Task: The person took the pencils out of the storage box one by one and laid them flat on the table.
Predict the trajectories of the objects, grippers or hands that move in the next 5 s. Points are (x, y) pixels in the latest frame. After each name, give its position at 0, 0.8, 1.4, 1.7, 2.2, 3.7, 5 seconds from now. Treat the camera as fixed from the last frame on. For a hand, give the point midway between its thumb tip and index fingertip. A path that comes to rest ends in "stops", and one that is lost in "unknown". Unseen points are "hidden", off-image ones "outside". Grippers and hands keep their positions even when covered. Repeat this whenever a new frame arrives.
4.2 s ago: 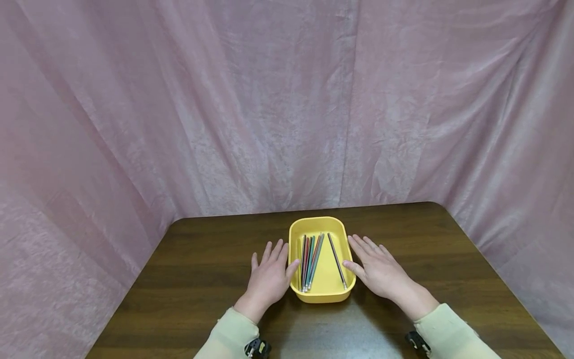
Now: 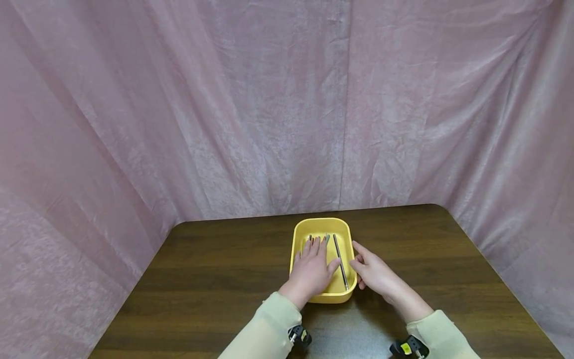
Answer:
bunch of colored pencils: (316, 261) (317, 262) (327, 263) (332, 263) (336, 263) (341, 264) (341, 264)
left hand: (328, 248) (331, 252) (335, 250) (337, 250) (335, 249) (319, 240) (325, 249)

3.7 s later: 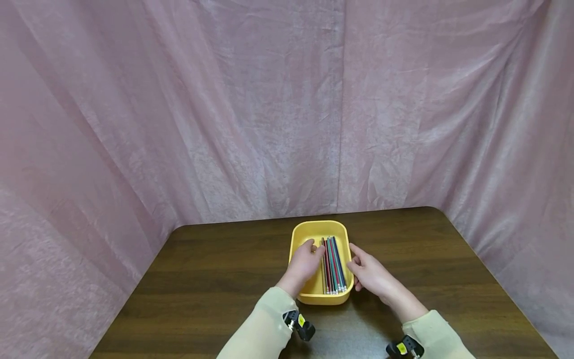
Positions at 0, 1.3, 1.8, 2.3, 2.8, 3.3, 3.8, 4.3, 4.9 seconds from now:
black pencil: (324, 265) (324, 265) (324, 265) (324, 265) (332, 265) (331, 265) (329, 263) (326, 261) (321, 251)
left hand: (316, 241) (322, 250) (324, 258) (323, 262) (327, 267) (328, 267) (326, 266) (321, 264) (317, 252)

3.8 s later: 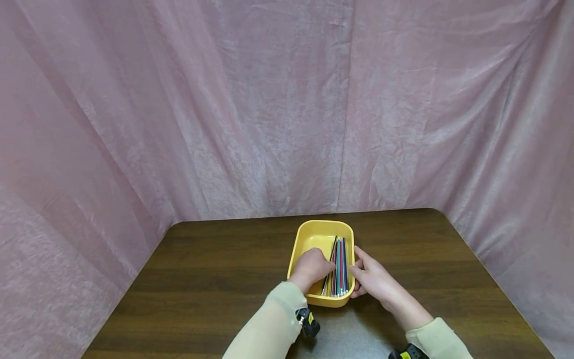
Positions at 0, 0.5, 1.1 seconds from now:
black pencil: (330, 264) (327, 263) (323, 252)
left hand: (326, 266) (322, 264) (318, 252)

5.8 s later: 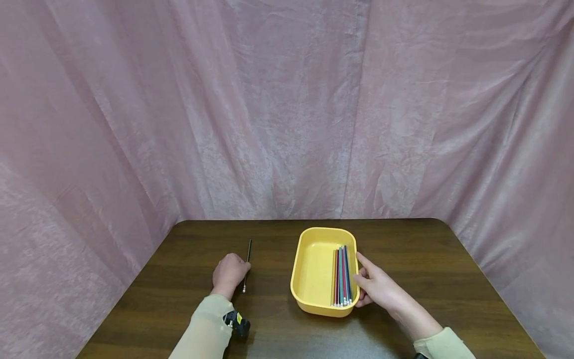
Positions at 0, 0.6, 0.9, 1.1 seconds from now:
left hand: (244, 268) (244, 259) (254, 247) (262, 243)

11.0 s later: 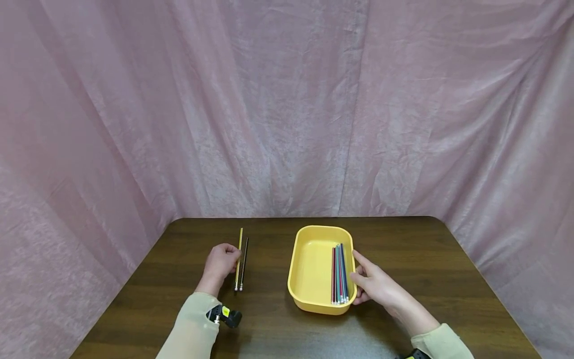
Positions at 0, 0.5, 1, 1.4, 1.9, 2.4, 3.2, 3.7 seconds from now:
left hand: (237, 253) (234, 253) (235, 255) (236, 255) (242, 258) (243, 257) (242, 251) (252, 241)

